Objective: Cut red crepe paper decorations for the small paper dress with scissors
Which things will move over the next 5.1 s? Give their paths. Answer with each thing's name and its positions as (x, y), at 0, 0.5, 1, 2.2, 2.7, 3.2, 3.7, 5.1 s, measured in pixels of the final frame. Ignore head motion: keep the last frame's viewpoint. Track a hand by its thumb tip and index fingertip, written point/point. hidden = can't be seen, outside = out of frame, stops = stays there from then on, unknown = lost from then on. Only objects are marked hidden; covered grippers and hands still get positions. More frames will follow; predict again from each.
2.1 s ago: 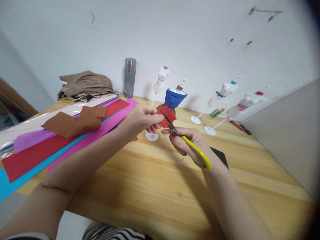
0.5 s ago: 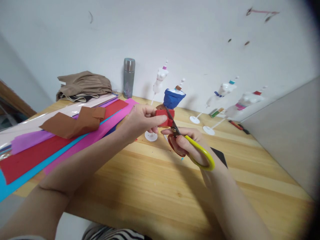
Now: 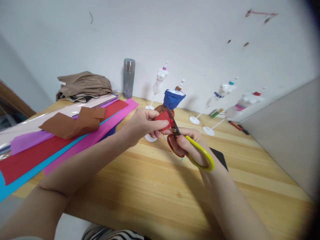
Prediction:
left hand: (169, 124)/(164, 130) (166, 122)/(163, 127) (166, 122)/(161, 129) (161, 121)/(159, 127) (166, 119)/(160, 127) stops

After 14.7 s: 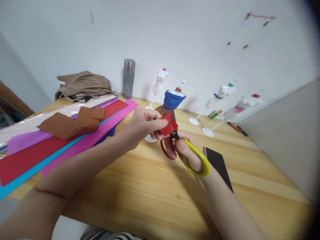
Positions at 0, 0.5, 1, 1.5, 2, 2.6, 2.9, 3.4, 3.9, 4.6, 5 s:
left hand: (167, 124)/(161, 132) (164, 124)/(161, 132) (165, 125)/(160, 130) (163, 125)/(160, 131) (162, 126)/(159, 131) (167, 125)/(161, 132) (166, 124)/(163, 132) (165, 125)/(158, 133) (168, 125)/(162, 135) (171, 128)/(163, 135) (173, 122)/(163, 131)

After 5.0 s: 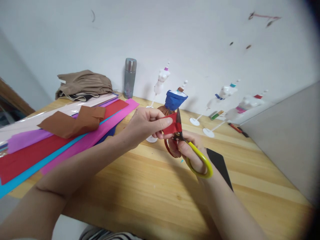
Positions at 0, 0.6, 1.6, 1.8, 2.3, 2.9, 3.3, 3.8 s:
left hand: (175, 122)/(165, 131) (174, 126)/(164, 135) (175, 128)/(164, 136) (174, 128)/(164, 137) (176, 129)/(163, 137) (175, 130)/(165, 137) (173, 124)/(168, 132) (170, 124)/(163, 131)

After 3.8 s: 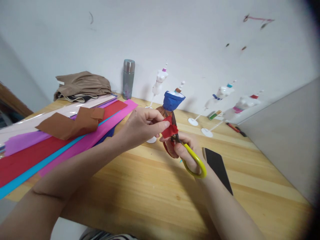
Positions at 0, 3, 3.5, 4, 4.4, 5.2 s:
yellow and red handled scissors: (184, 144) (177, 142) (177, 141) stops
small red crepe paper piece: (170, 127) (164, 124) (165, 123) (164, 123) (165, 122) (164, 120)
left hand: (168, 125)/(162, 132) (173, 128)/(168, 130) (176, 131)/(166, 133) (173, 132)/(166, 133) (170, 132)/(166, 133) (182, 124)/(166, 125)
right hand: (172, 145)/(161, 144) (160, 138)/(162, 139) (161, 139)/(164, 141) (160, 139)/(164, 141) stops

